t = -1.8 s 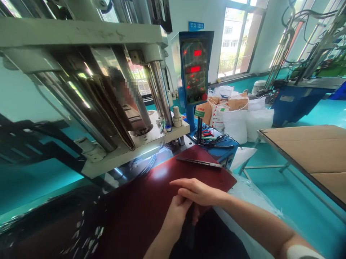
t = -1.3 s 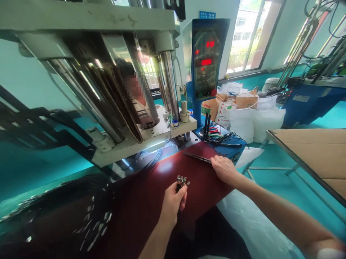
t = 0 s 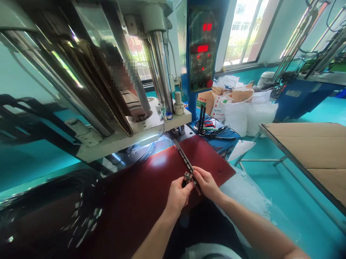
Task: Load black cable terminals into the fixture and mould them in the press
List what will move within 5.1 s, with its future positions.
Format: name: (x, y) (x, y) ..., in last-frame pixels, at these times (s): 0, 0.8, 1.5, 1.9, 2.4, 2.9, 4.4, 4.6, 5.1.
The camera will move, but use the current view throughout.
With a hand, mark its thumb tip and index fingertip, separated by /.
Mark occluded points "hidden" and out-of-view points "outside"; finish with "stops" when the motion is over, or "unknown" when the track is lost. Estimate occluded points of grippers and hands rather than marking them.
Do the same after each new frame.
slotted metal fixture bar: (187, 165) (185, 167) (186, 168) (184, 170) (187, 168) (184, 170) (182, 173) (183, 173) (185, 172)
bunch of black cables with terminals: (185, 187) (182, 188) (176, 189) (180, 187) (175, 186) (179, 186) (177, 188) stops
left hand: (195, 181)/(192, 186) (194, 179)/(189, 185) (180, 176)/(181, 180) (190, 179)/(187, 183) (179, 172)/(176, 174) (186, 174)/(183, 179) (177, 169)/(175, 179) (177, 168)/(176, 179) (166, 166)/(166, 169)
right hand: (193, 171)/(187, 171) (192, 173)/(187, 165) (192, 172)/(187, 165) (191, 175)/(185, 169) (192, 172)/(187, 166) (191, 176)/(185, 168) (189, 178)/(183, 169) (189, 177)/(184, 169) (190, 175)/(185, 168)

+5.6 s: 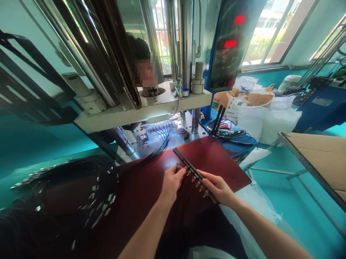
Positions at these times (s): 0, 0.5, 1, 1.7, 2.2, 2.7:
slotted metal fixture bar: (195, 175) (195, 174) (193, 175) (190, 170) stops
bunch of black cables with terminals: (187, 189) (187, 189) (186, 191) (181, 185) (181, 177) (181, 177)
left hand: (188, 168)/(183, 173) (179, 164)/(178, 170) (183, 167)/(179, 174) (162, 151)/(156, 148) (164, 153)/(161, 151) (164, 153)/(161, 151)
right hand: (202, 180)/(195, 171) (203, 178)/(196, 170) (201, 181)/(194, 172) (198, 180)/(195, 170) (157, 119)/(156, 121) (159, 124)/(163, 131)

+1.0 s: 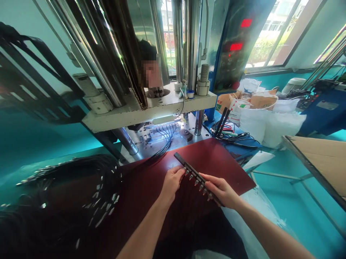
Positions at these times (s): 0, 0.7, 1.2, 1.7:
slotted metal fixture bar: (197, 178) (193, 172) stops
bunch of black cables with terminals: (189, 193) (184, 187) (184, 179) (184, 179)
left hand: (187, 169)/(183, 175) (165, 152)/(160, 149) (168, 154)/(164, 152) (167, 154)/(164, 152)
right hand: (205, 183)/(197, 174) (202, 183)/(199, 172) (161, 120)/(160, 122) (163, 125)/(166, 132)

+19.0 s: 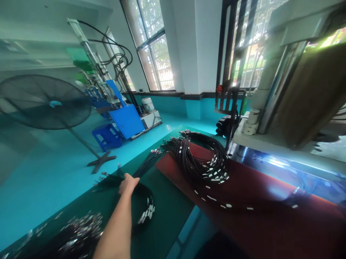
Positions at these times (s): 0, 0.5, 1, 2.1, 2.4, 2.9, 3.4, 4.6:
bunch of black cables with terminals: (141, 173) (168, 191) (254, 250) outside outside outside outside outside

